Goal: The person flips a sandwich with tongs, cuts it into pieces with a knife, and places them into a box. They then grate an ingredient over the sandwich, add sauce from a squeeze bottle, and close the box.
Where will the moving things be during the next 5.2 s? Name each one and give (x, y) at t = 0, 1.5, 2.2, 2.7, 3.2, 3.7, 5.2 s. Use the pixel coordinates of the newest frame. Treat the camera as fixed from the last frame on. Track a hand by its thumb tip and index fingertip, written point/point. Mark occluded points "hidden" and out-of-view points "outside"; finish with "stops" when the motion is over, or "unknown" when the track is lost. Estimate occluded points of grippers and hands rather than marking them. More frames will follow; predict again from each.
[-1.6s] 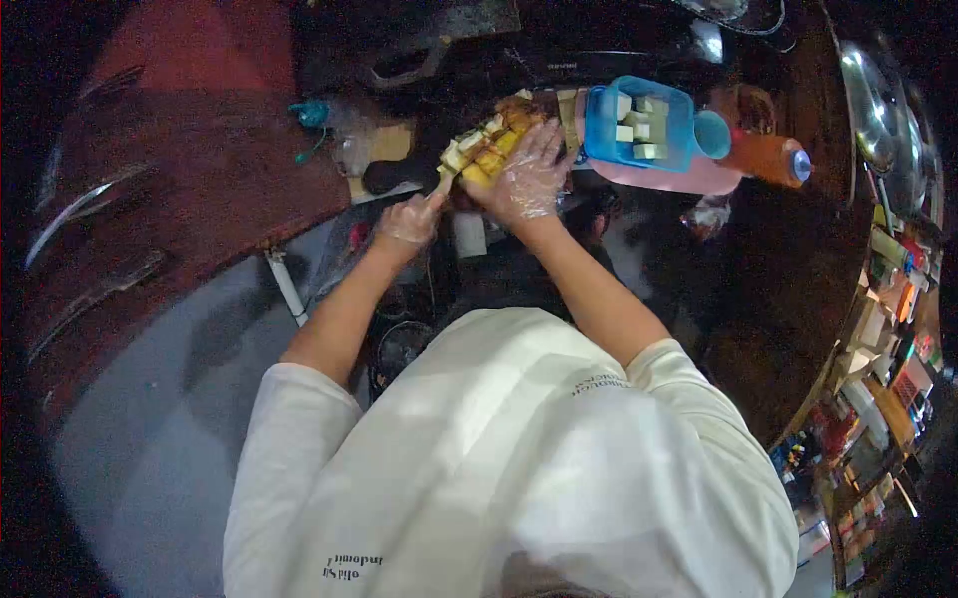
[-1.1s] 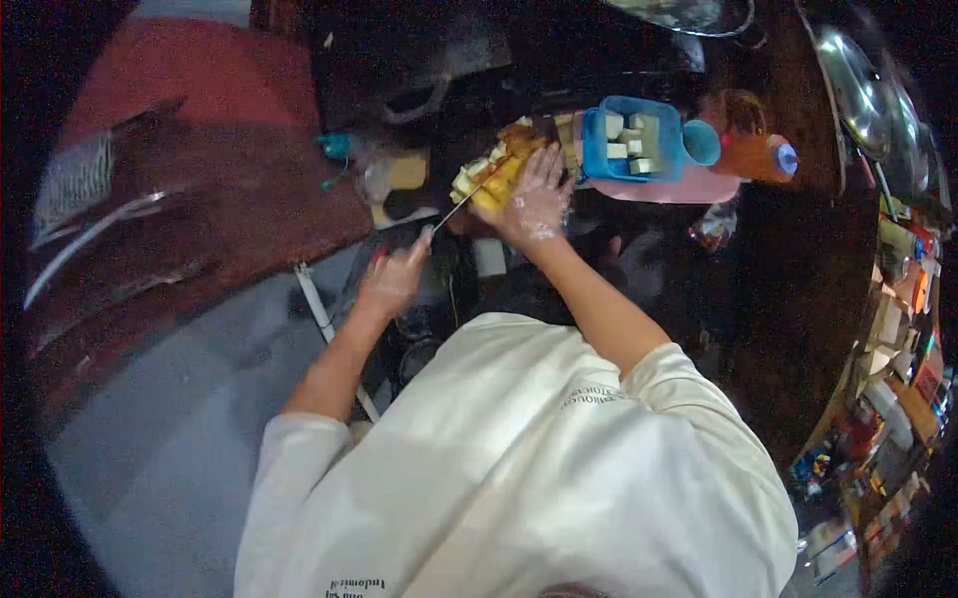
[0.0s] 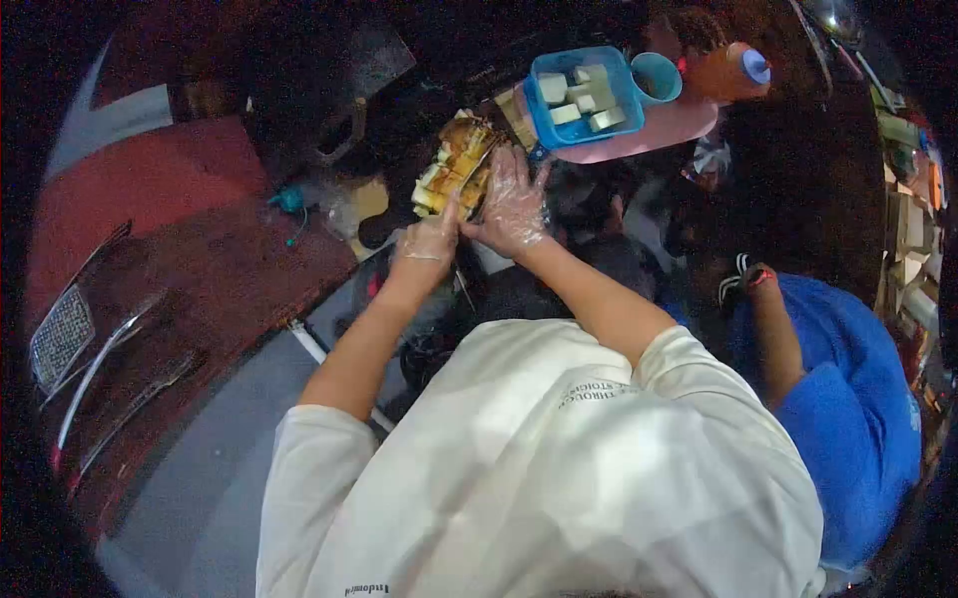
white-handled knife: (463, 188) (451, 211) (457, 204) (453, 202) (446, 212) (421, 232) (416, 259)
left hand: (451, 229)/(456, 193) (430, 263)/(439, 224) (437, 250)/(445, 213) (430, 249)/(441, 211) (424, 263)/(430, 224) (410, 288)/(407, 253) (402, 317)/(398, 285)
right hand: (463, 223)/(504, 152) (464, 230)/(497, 153) (458, 235)/(491, 160) (458, 229)/(492, 153) (456, 226)/(492, 151) (449, 235)/(470, 154) (450, 228)/(467, 159)

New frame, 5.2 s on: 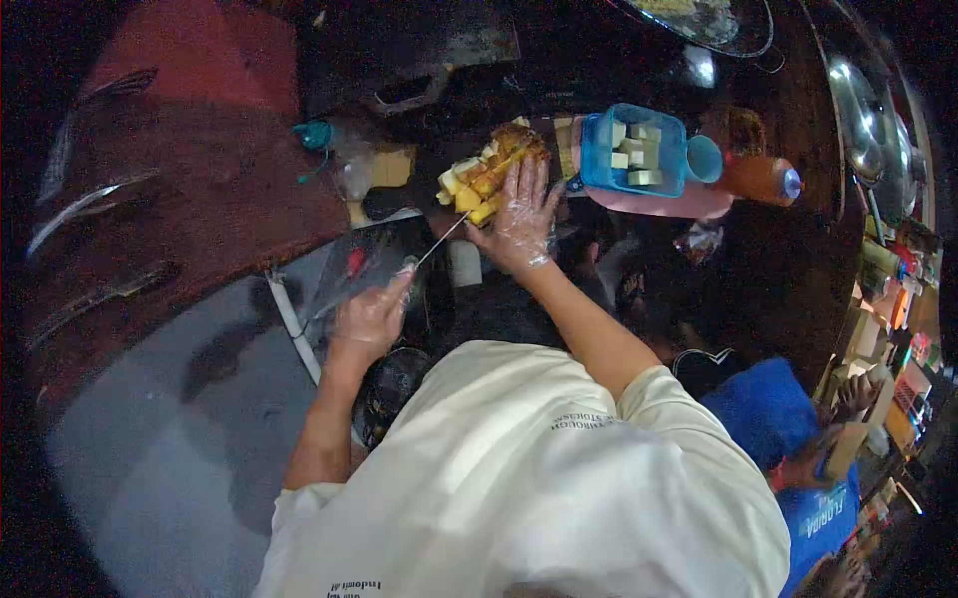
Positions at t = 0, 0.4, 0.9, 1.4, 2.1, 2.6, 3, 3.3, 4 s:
white-handled knife: (436, 245) (441, 237) (446, 233) (410, 261) (718, 179) (634, 127) (600, 27) (584, 16) (603, 48)
left hand: (399, 300)/(409, 266) (402, 288)/(416, 257) (411, 274)/(423, 254) (383, 309)/(392, 284) (706, 235)/(706, 203) (642, 194)/(633, 147) (628, 93)/(603, 48) (611, 67)/(586, 38) (484, 350)/(466, 323)
right hand: (472, 226)/(518, 166) (474, 227)/(522, 166) (474, 229)/(521, 168) (475, 226)/(520, 166) (653, 299)/(654, 279) (710, 341)/(713, 328) (742, 401)/(745, 380) (760, 388)/(737, 361) (647, 264)/(655, 236)

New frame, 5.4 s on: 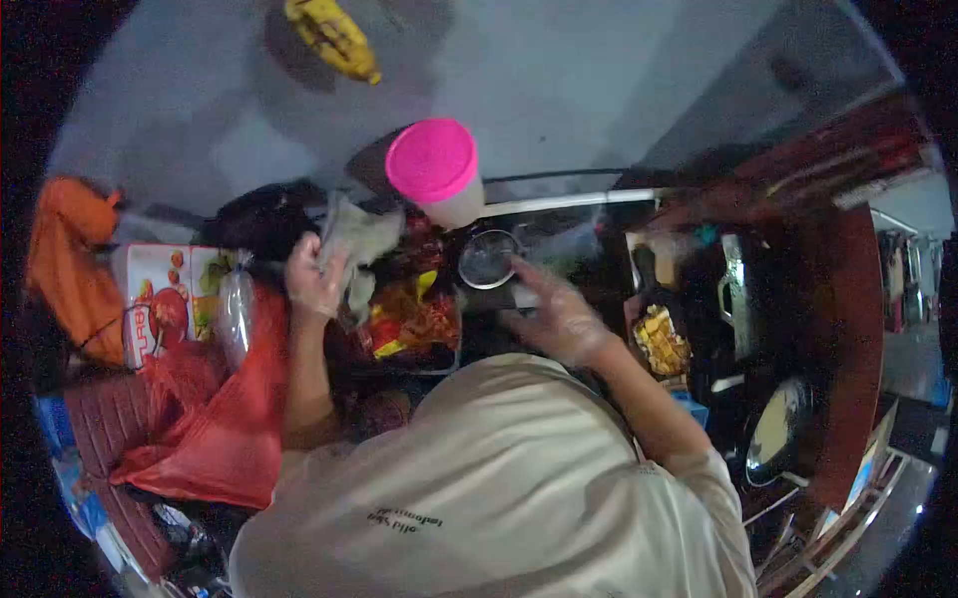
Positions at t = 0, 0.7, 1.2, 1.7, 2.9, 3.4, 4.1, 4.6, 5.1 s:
grey cleaning rag: (356, 244) (400, 332) (345, 215) (382, 230) hidden hidden hidden hidden hidden
white tissue: hidden hidden hidden hidden outside outside (821, 551) (848, 406) (790, 390)
left hand: (339, 249)/(325, 255) (374, 318)/(366, 319) (329, 238)/(325, 231) (369, 238)/(358, 226) (748, 325)/(756, 313) (758, 345)/(765, 324) (839, 538)/(859, 534) (841, 412)/(855, 407) (756, 404)/(787, 398)
right hand: (505, 318)/(518, 256) (449, 332)/(454, 323) (526, 311)/(525, 307) (648, 333)/(642, 325) (732, 525)/(739, 515) (734, 526)/(741, 519) (735, 525)/(743, 515) (829, 429)/(835, 402) (776, 402)/(787, 371)

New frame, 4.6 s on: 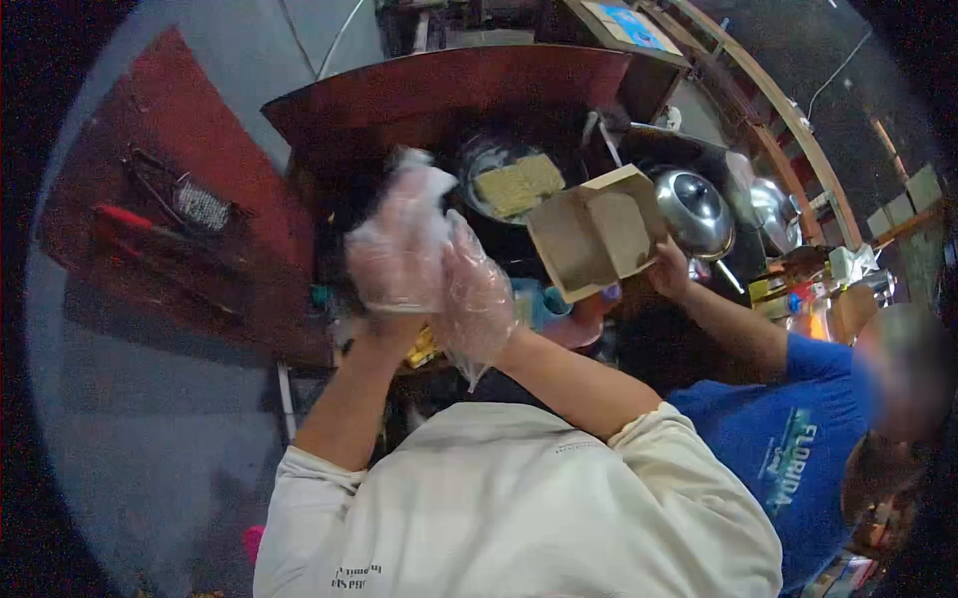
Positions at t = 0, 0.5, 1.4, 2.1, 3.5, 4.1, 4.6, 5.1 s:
toasted sandwich: (424, 348) (424, 348) (424, 348) (415, 335) (370, 411) stops
dark wooden cutting board: hidden hidden (427, 339) (416, 346) (377, 418) stops
brown cardboard takeaway box: (597, 233) (597, 233) (585, 232) (593, 217) (435, 383) (426, 395) (426, 394) (418, 397)
white tissue: (424, 194) (434, 276) (599, 167) (564, 168) (448, 346) (420, 360) (422, 345) (411, 345)
left hand: (428, 219)/(423, 178) (458, 331)/(446, 279) (375, 352)/(368, 326) (367, 370)/(366, 356) (340, 470)/(327, 453) stops
right hand: (465, 223)/(425, 216) (449, 305)/(409, 290) (590, 194)/(607, 175) (586, 175)/(581, 168) (458, 363)/(464, 360) (429, 375)/(437, 368) (420, 370)/(432, 359) (413, 355)/(418, 344)

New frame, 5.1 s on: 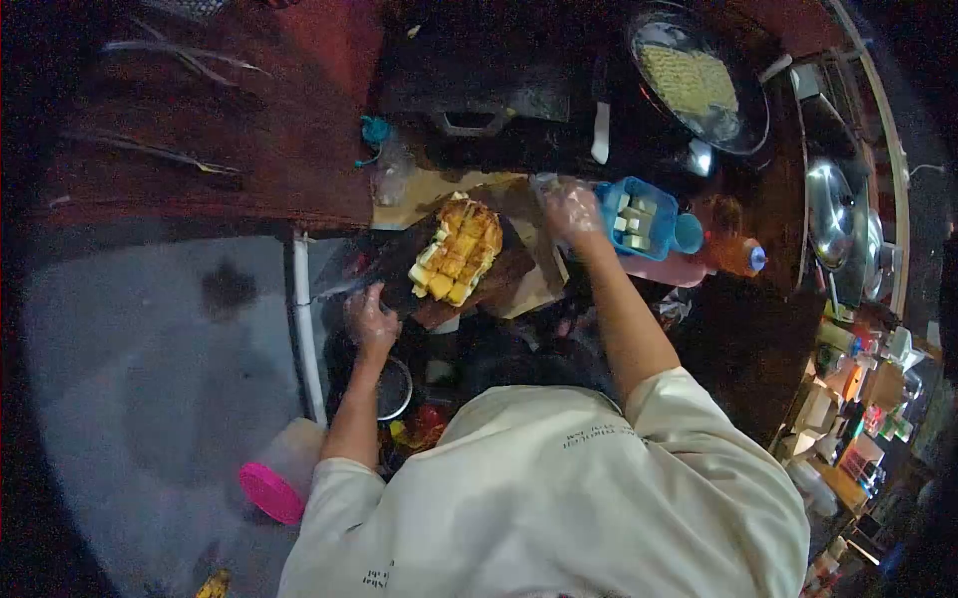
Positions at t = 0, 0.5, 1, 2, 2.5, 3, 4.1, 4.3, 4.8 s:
toasted sandwich: (457, 250) (457, 250) (459, 249) (446, 256) (447, 254) (450, 249) (464, 237) (465, 234) (486, 227)
dark wooden cutting board: (452, 262) (453, 262) (453, 261) (436, 277) (431, 270) (428, 264) (437, 265) (437, 265) (392, 318)
left hand: (389, 312)/(380, 287) (386, 305)/(380, 285) (385, 305)/(380, 282) (384, 305)/(380, 283) (384, 304)/(378, 280) (386, 305)/(378, 280) (379, 306)/(376, 281) (378, 308)/(373, 283) (338, 393)/(328, 370)
right hand: (544, 199)/(551, 188) (550, 228)/(557, 229) (552, 215)/(556, 217) (460, 295)/(403, 276) (452, 291)/(407, 263) (458, 294)/(406, 264) (465, 284)/(418, 258) (465, 283)/(418, 254) (480, 263)/(445, 232)

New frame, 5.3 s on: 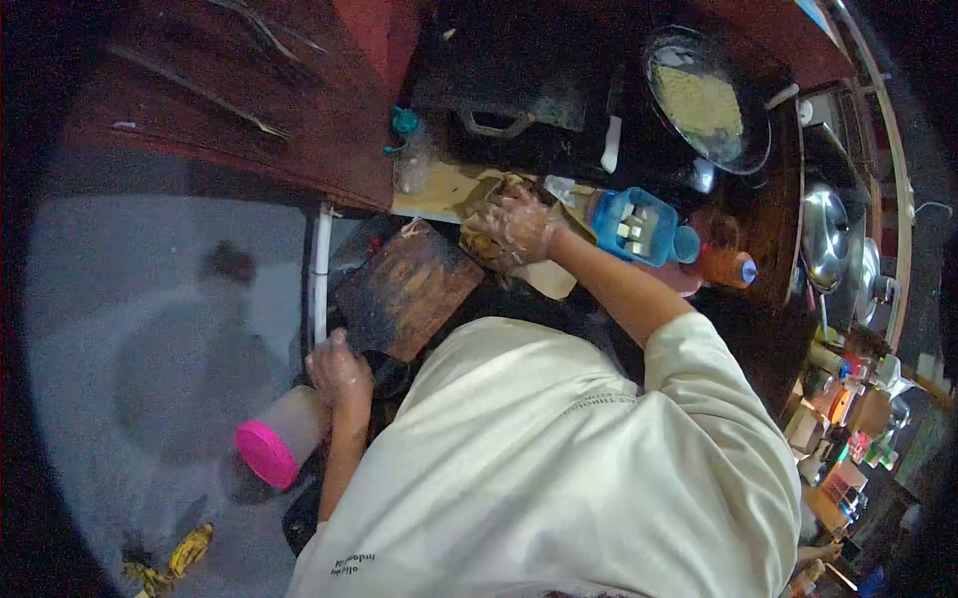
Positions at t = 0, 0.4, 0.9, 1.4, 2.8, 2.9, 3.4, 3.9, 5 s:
toasted sandwich: (501, 221) (501, 219) (500, 218) (500, 219) (647, 227) (645, 227) (593, 221) (638, 260) (631, 261)
dark wooden cutting board: (409, 290) (408, 291) (403, 308) (400, 325) (471, 201) (473, 198) (480, 202) (473, 183) (473, 183)
brown cardboard takeaway box: (527, 239) (524, 238) (524, 235) (526, 242) (627, 276) (625, 277) (581, 269) (618, 301) (610, 302)
white tissue: (561, 188) (561, 188) (561, 188) (561, 188) (561, 188) (561, 188) (557, 180) (553, 172) (526, 161)
left hand: (349, 357)/(341, 335) (346, 358)/(341, 339) (354, 373)/(345, 355) (363, 392)/(351, 375) (397, 204)/(404, 181) (401, 204)/(407, 180) (438, 217)/(437, 191) (547, 193)/(550, 182) (516, 173)/(513, 173)
right hand: (503, 256)/(473, 219) (543, 203)/(551, 191) (545, 200)/(552, 191) (548, 204)/(552, 197) (681, 298)/(673, 288) (679, 296)/(671, 286) (650, 277)/(642, 273) (666, 317)/(663, 312) (666, 317)/(660, 312)

